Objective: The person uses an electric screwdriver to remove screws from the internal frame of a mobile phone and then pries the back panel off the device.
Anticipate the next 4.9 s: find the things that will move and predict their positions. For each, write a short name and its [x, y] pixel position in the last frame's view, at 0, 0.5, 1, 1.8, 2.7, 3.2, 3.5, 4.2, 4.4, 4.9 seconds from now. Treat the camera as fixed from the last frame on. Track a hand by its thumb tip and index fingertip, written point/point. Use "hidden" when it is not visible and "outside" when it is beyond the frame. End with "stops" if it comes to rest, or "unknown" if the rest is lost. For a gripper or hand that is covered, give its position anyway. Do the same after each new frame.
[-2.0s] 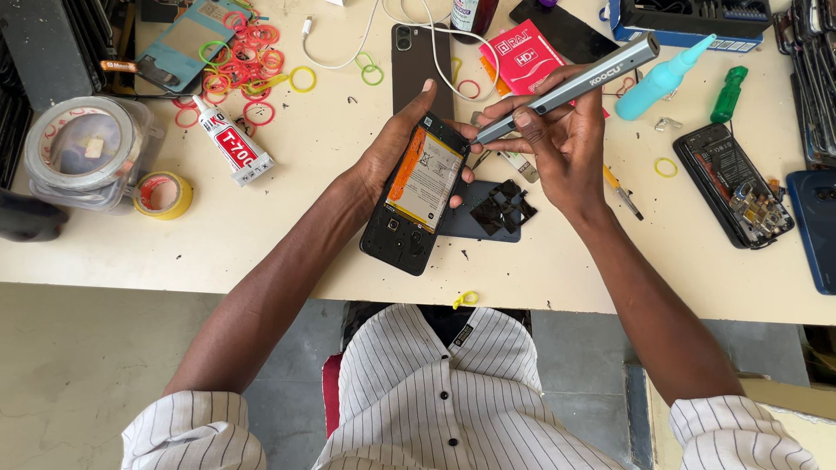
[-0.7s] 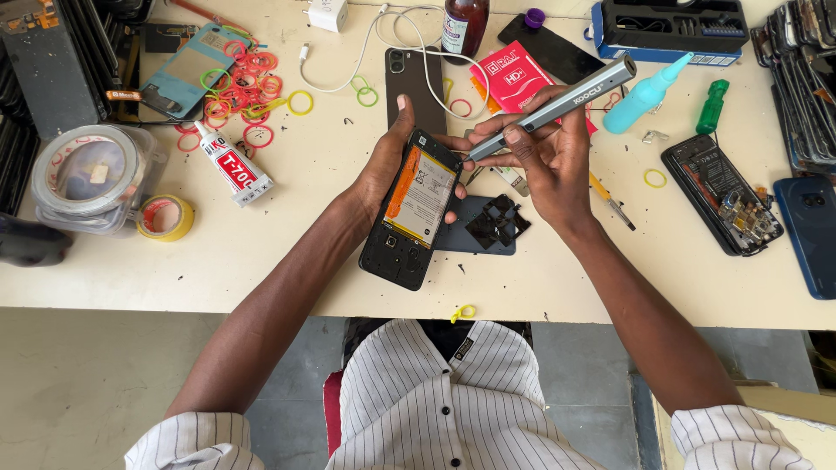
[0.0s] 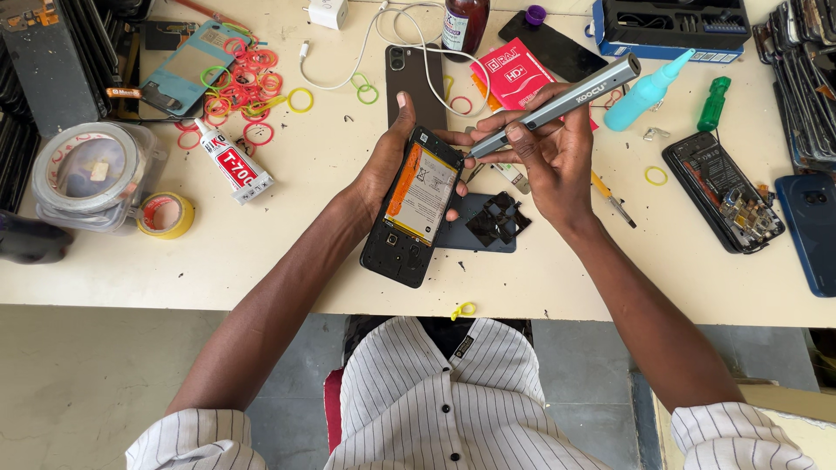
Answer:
gray pen-shaped electric screwdriver: [553, 108] [556, 101] [504, 139] [487, 129] [493, 139] [514, 118] [563, 88] [549, 100] [546, 105] [546, 108]
left hand: [398, 96]/[470, 143] [397, 95]/[470, 143] [408, 95]/[470, 145] [414, 96]/[472, 152] [402, 87]/[457, 137] [414, 98]/[469, 143] [416, 100]/[467, 144] [413, 96]/[462, 151] stops
right hand: [514, 121]/[531, 104] [516, 120]/[536, 85] [494, 148]/[503, 129] [481, 160]/[470, 159] [493, 150]/[497, 137] [511, 123]/[492, 112] [541, 93]/[542, 85] [514, 112]/[525, 92] [509, 118]/[524, 106] [508, 122]/[523, 110]

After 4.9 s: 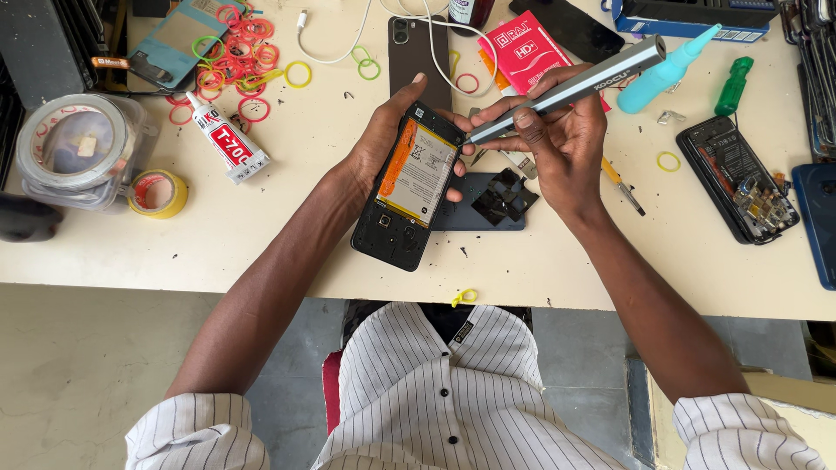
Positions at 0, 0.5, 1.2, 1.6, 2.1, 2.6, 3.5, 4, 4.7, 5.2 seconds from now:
gray pen-shaped electric screwdriver: [564, 93] [564, 102] [564, 102] [564, 102] [565, 103] [574, 96] [477, 153] [488, 136] [485, 171] [504, 102]
left hand: [416, 74]/[469, 132] [415, 69]/[465, 129] [415, 70]/[467, 131] [416, 69]/[466, 131] [415, 69]/[465, 131] [416, 70]/[469, 131] [422, 62]/[474, 111] [397, 50]/[469, 108] [408, 52]/[456, 111] [415, 71]/[457, 128]
right hand: [522, 107]/[539, 94] [520, 114]/[537, 101] [520, 114]/[538, 97] [520, 115]/[540, 96] [519, 115]/[540, 96] [531, 111]/[545, 96] [475, 162]/[477, 144] [474, 152]/[481, 142] [476, 191]/[474, 173] [502, 125]/[482, 103]

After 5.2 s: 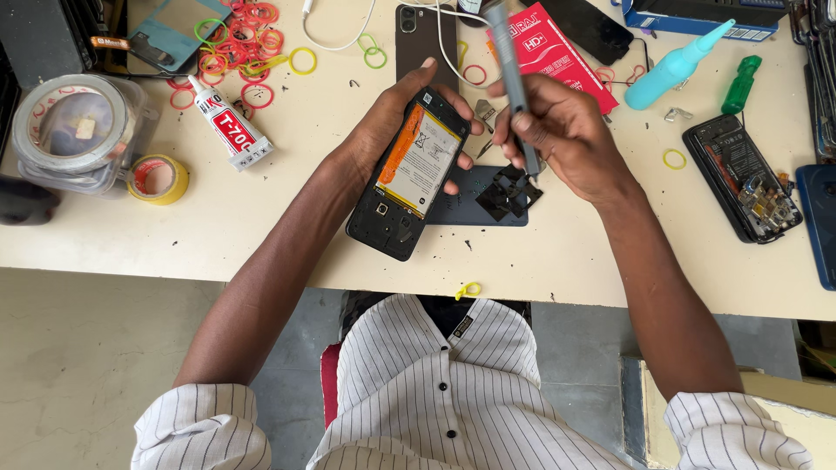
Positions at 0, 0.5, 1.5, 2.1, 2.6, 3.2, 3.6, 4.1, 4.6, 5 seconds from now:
black phone with exposed battery: [409, 174] [412, 187] stops
gray pen-shaped electric screwdriver: [516, 94] [581, 91] [570, 102] [568, 108] [568, 108] [569, 111] [571, 113] [570, 114] [571, 112] [511, 105]
left hand: [426, 59]/[466, 120] [445, 84]/[461, 135] [445, 86]/[461, 133] [443, 84]/[463, 131] [444, 81]/[467, 131] [444, 78]/[471, 134] [443, 76]/[473, 136] [442, 76]/[469, 136] [441, 77]/[470, 138] [443, 78]/[482, 131]
right hand: [513, 118]/[493, 94] [536, 104]/[560, 89] [519, 116]/[545, 100] [516, 119]/[543, 103] [518, 120]/[543, 104] [518, 125]/[544, 101] [520, 123]/[548, 101] [523, 125]/[546, 106] [521, 123]/[549, 101] [498, 125]/[501, 114]

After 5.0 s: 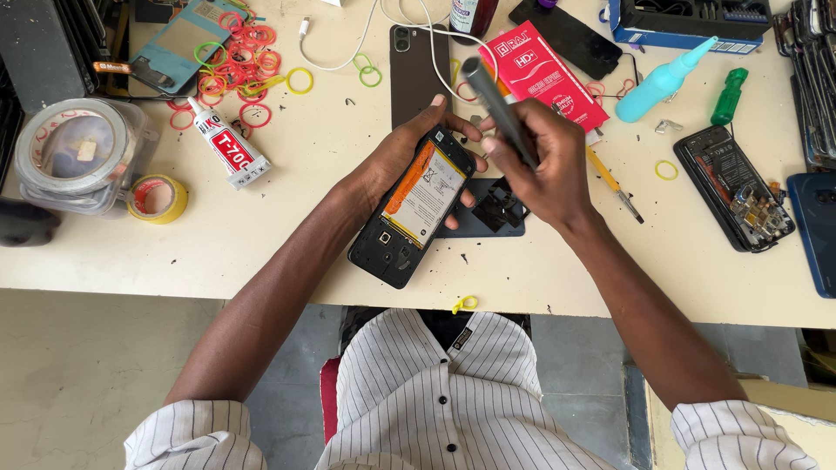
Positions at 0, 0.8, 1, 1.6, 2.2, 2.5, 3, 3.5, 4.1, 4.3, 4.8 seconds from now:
gray pen-shaped electric screwdriver: [504, 119] [453, 166] [456, 162] [470, 125] [576, 102] [577, 105] [565, 132] [569, 127] [566, 129] stops
left hand: [437, 95]/[477, 144] [447, 93]/[481, 131] [450, 91]/[481, 130] [423, 81]/[463, 128] [446, 104]/[460, 161] stops
right hand: [491, 139]/[494, 128] [456, 177]/[466, 156] [453, 173]/[471, 154] [483, 159]/[468, 138] [534, 114]/[556, 100] [531, 121]/[555, 101] [513, 139]/[539, 119] [516, 136]/[538, 116] [515, 136]/[539, 117] stops

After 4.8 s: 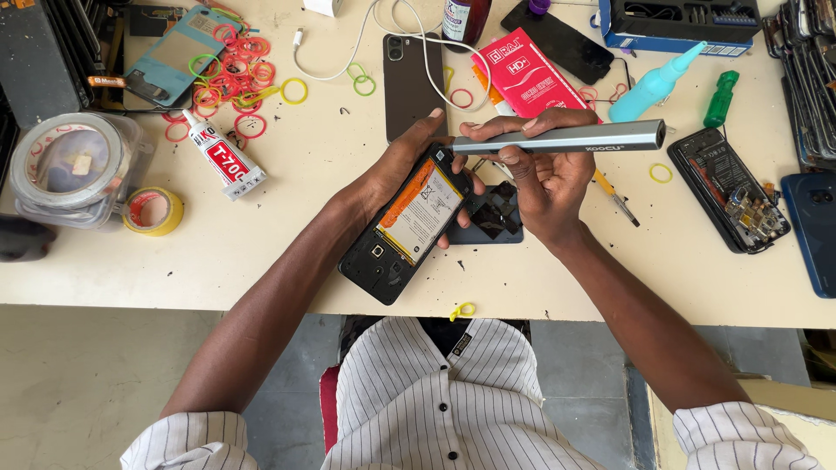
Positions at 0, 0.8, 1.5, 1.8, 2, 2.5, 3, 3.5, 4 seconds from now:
black phone with exposed battery: [406, 222] [406, 222] [407, 222] [407, 223] [407, 224] [404, 223] [400, 221] [386, 210] [395, 207]
gray pen-shaped electric screwdriver: [556, 140] [565, 136] [467, 164] [461, 158] [454, 160] [451, 178] [470, 188] [468, 196] [510, 98]
left hand: [437, 109]/[454, 170] [436, 108]/[456, 173] [436, 107]/[478, 160] [443, 104]/[486, 168] [441, 102]/[485, 167] [429, 102]/[476, 172] [430, 103]/[467, 186] [408, 80]/[443, 163] [425, 97]/[449, 153]
right hand: [508, 147]/[533, 129] [518, 144]/[542, 125] [459, 163]/[455, 143] [464, 168]/[464, 147] [460, 163]/[467, 146] [452, 169]/[469, 153] [461, 175]/[475, 153] [481, 208]/[467, 184] [502, 134]/[487, 107]

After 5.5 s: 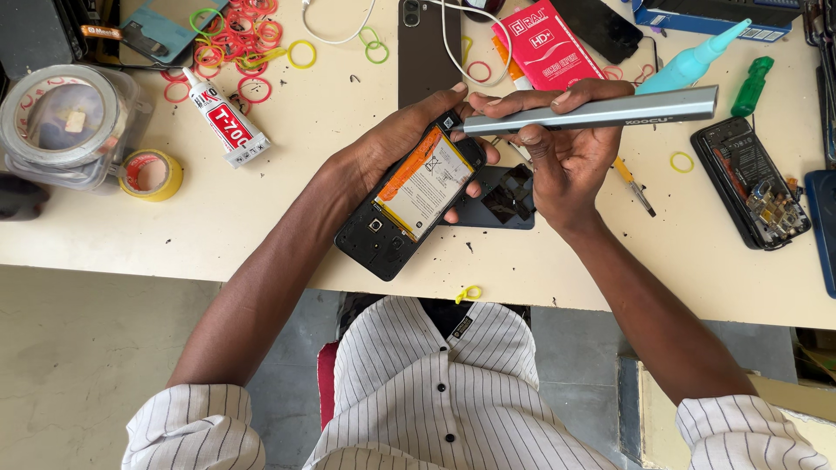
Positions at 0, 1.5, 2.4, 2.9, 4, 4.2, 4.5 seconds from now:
gray pen-shaped electric screwdriver: [588, 115] [586, 125] [587, 130] [589, 127] [595, 126] [622, 104] [497, 129]
left hand: [462, 84]/[483, 134] [458, 73]/[493, 130] [409, 40]/[491, 131] [412, 43]/[496, 125] [415, 49]/[491, 126] [412, 41]/[479, 141] [423, 36]/[493, 136]
right hand: [530, 128]/[562, 109] [531, 130]/[562, 112] [535, 136]/[563, 116] [532, 134]/[563, 114] [537, 136]/[569, 111] [554, 114]/[574, 86] [483, 134]/[486, 111]

